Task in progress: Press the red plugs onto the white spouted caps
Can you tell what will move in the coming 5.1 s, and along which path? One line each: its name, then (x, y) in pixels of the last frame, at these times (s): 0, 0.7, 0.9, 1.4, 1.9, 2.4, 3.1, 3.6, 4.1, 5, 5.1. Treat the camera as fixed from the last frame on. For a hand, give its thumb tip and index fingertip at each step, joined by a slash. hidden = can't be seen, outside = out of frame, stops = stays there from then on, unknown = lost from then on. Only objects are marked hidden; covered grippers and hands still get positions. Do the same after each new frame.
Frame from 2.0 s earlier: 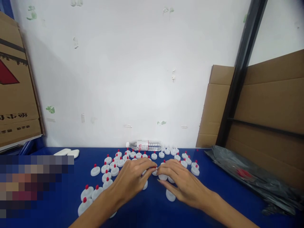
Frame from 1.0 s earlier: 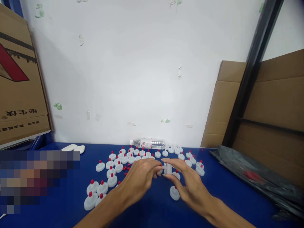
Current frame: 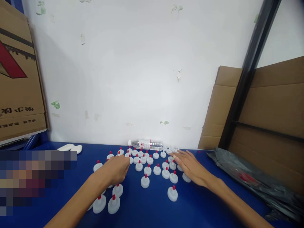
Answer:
white spouted cap: hidden (177, 147) (161, 162) (161, 164) (161, 163) (159, 165) (158, 166) (156, 169) hidden hidden hidden
small red plug: hidden hidden (152, 156) (155, 162) (155, 162) (153, 163) hidden hidden hidden hidden hidden
left hand: (119, 173)/(123, 177) (141, 153)/(144, 155) (153, 156)/(151, 158) (159, 164)/(152, 164) (157, 163)/(155, 164) (153, 166)/(154, 164) (154, 165)/(155, 168) (155, 165)/(155, 179) (135, 154)/(135, 159) (133, 163)/(134, 166) (138, 161)/(139, 163)
right hand: (176, 158)/(170, 154) (175, 146)/(172, 147) (161, 167)/(158, 158) (162, 170)/(162, 169) (162, 169)/(163, 171) (163, 170)/(162, 172) (163, 172)/(160, 173) (169, 174)/(161, 181) (179, 145)/(174, 142) (177, 149)/(174, 149) (177, 147)/(175, 146)

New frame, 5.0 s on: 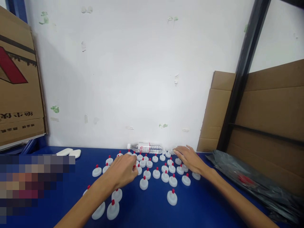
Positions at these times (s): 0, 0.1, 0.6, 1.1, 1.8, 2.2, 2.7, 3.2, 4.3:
white spouted cap: hidden (178, 149) (161, 167) (162, 167) (163, 163) hidden hidden hidden hidden
left hand: (132, 167)/(133, 170) (137, 165)/(138, 167) (154, 167)/(156, 168) (155, 166)/(156, 167) (150, 160)/(152, 164) (124, 167)/(125, 170) (123, 168)/(126, 171) (127, 165)/(129, 168) (135, 158)/(136, 161)
right hand: (176, 152)/(173, 152) (176, 150)/(174, 149) (160, 172)/(159, 161) (162, 171)/(158, 163) (171, 167)/(158, 166) (183, 149)/(177, 149) (186, 148)/(181, 143) (177, 148)/(177, 144) (169, 148)/(169, 149)

